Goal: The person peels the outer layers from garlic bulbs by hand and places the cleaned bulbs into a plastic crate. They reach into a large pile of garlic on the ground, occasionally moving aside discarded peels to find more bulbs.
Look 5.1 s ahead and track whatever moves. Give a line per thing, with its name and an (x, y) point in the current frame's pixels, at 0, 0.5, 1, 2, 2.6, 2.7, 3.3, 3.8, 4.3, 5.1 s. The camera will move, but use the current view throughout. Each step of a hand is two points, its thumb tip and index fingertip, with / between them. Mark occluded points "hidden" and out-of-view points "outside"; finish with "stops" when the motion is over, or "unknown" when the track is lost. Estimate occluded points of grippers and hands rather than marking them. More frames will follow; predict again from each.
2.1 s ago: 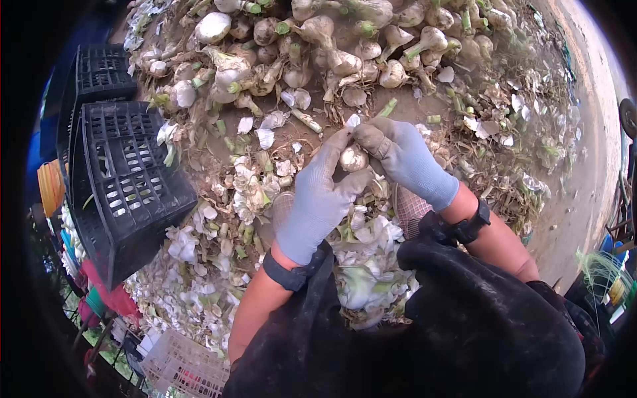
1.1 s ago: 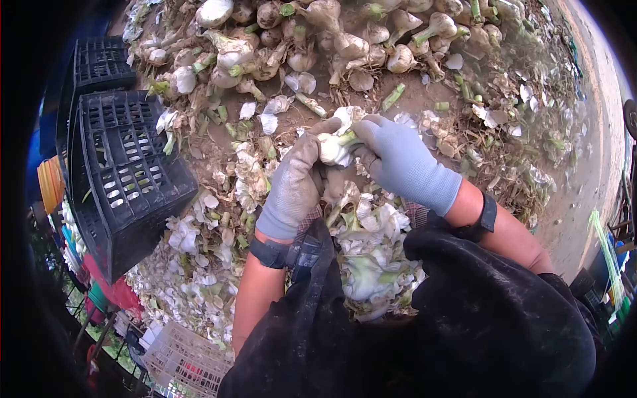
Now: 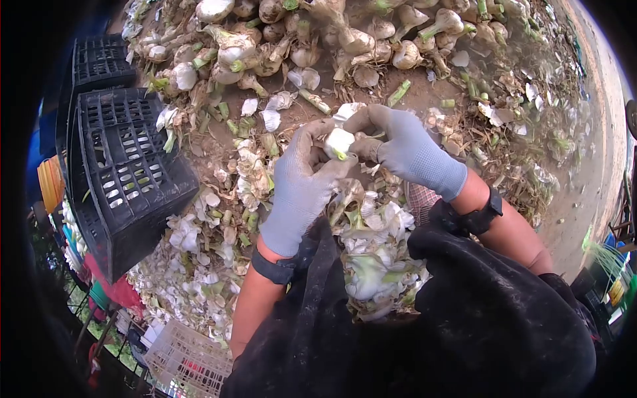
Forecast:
garlic bulb: (338, 143) (281, 132) (74, 195) hidden hidden hidden hidden hidden hidden hidden
garlic bulb: (357, 41) (357, 41) (353, 39) (309, 137) (326, 135) (317, 133) (319, 133) (300, 142) (307, 147) (301, 153)
left hand: (341, 156)/(342, 131) (259, 132)/(274, 120) (224, 131)/(236, 98) (292, 130)/(319, 111) (341, 161)/(330, 117) (333, 150)/(323, 118) (305, 134)/(317, 111) (328, 153)/(295, 115) (338, 158)/(310, 122) (279, 150)/(289, 120)
right hand: (356, 145)/(353, 128) (401, 192)/(397, 184) (373, 63)/(356, 52) (348, 132)/(361, 125) (344, 117)/(355, 149) (344, 115)/(349, 143) (342, 125)/(350, 135) (333, 146)/(332, 129) (352, 158)/(352, 140) (397, 102)/(393, 90)

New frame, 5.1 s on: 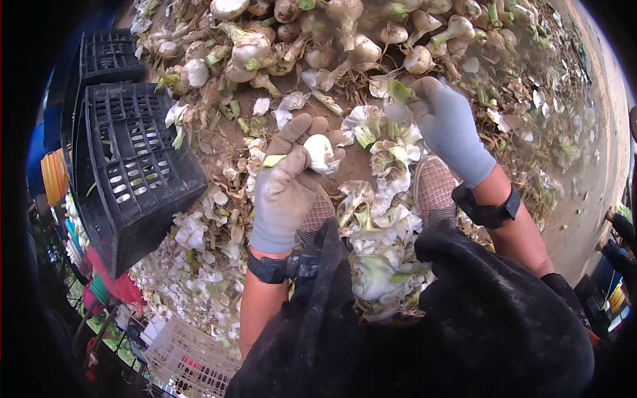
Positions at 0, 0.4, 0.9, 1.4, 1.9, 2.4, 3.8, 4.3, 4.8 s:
garlic bulb: (320, 153) (313, 151) (64, 220) hidden hidden hidden hidden hidden hidden
garlic bulb: (365, 51) (365, 51) (354, 49) (332, 144) (322, 137) (327, 146) (329, 144) (334, 139) (295, 133)
left hand: (296, 150)/(306, 120) (299, 151)/(305, 121) (116, 224)/(143, 131) (350, 165)/(330, 117) (292, 134)/(322, 112) (323, 154)/(330, 130) (333, 156)/(319, 119) (330, 151)/(320, 121) (259, 133)/(284, 120)
right hand: (410, 106)/(407, 94) (346, 139)/(354, 135) (346, 84)/(334, 78) (359, 110)/(363, 128) (355, 134)/(365, 128) (350, 126)/(350, 146) (377, 142)/(374, 130) (355, 148)/(368, 139) (388, 171)/(381, 145)

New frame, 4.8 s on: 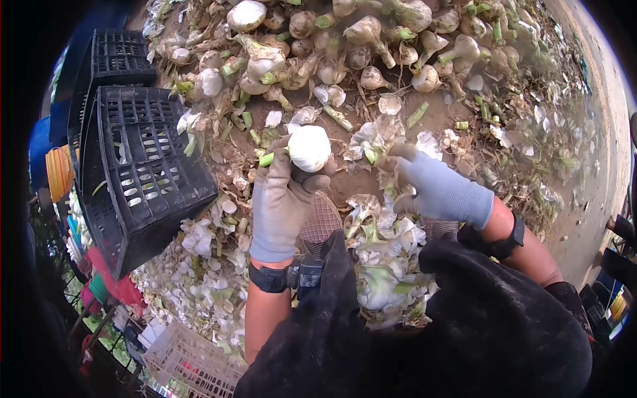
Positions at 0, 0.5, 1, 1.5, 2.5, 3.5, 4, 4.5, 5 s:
garlic bulb: (310, 148) (313, 160) (328, 166) (332, 162) hidden hidden hidden hidden hidden
garlic bulb: (371, 79) (371, 79) (371, 79) (371, 79) (339, 137) (331, 157) (335, 171) (335, 155) (336, 140)
left hand: (276, 147)/(298, 134) (292, 158)/(304, 146) (335, 176)/(323, 181) (341, 174)/(328, 174) (351, 147)/(328, 127) (332, 164)/(324, 140) (315, 150)/(332, 142) (302, 141)/(317, 136) (310, 145)/(312, 133)
right hand: (396, 186)/(389, 161) (332, 162)/(336, 156) (345, 157)/(347, 150) (358, 170)/(354, 160) (362, 124)/(348, 133) (357, 167)/(349, 157) (378, 207)/(371, 199) (351, 180)/(354, 152) (364, 135)/(373, 133)

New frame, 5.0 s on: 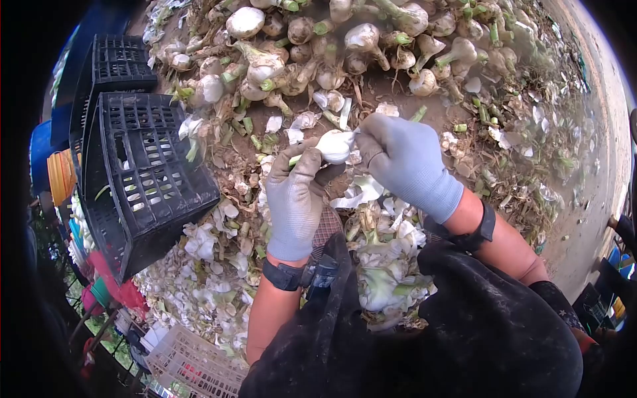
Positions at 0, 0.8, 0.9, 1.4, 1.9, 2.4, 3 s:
garlic bulb: (334, 146) (86, 214) hidden hidden hidden hidden hidden
garlic bulb: (423, 83) (423, 83) (446, 83) (378, 152) (355, 153) (346, 157) (334, 161)
left hand: (310, 151)/(311, 138) (124, 225)/(132, 161) (234, 161)/(245, 121) (385, 167)/(367, 126) (370, 170)/(353, 134) (359, 176)/(348, 138) (328, 146)/(329, 135)
right hand: (362, 140)/(371, 138) (446, 98)/(442, 80) (435, 96)/(435, 79) (406, 140)/(390, 121) (374, 144)/(374, 157) (376, 158)/(369, 152) (361, 172)/(362, 174)

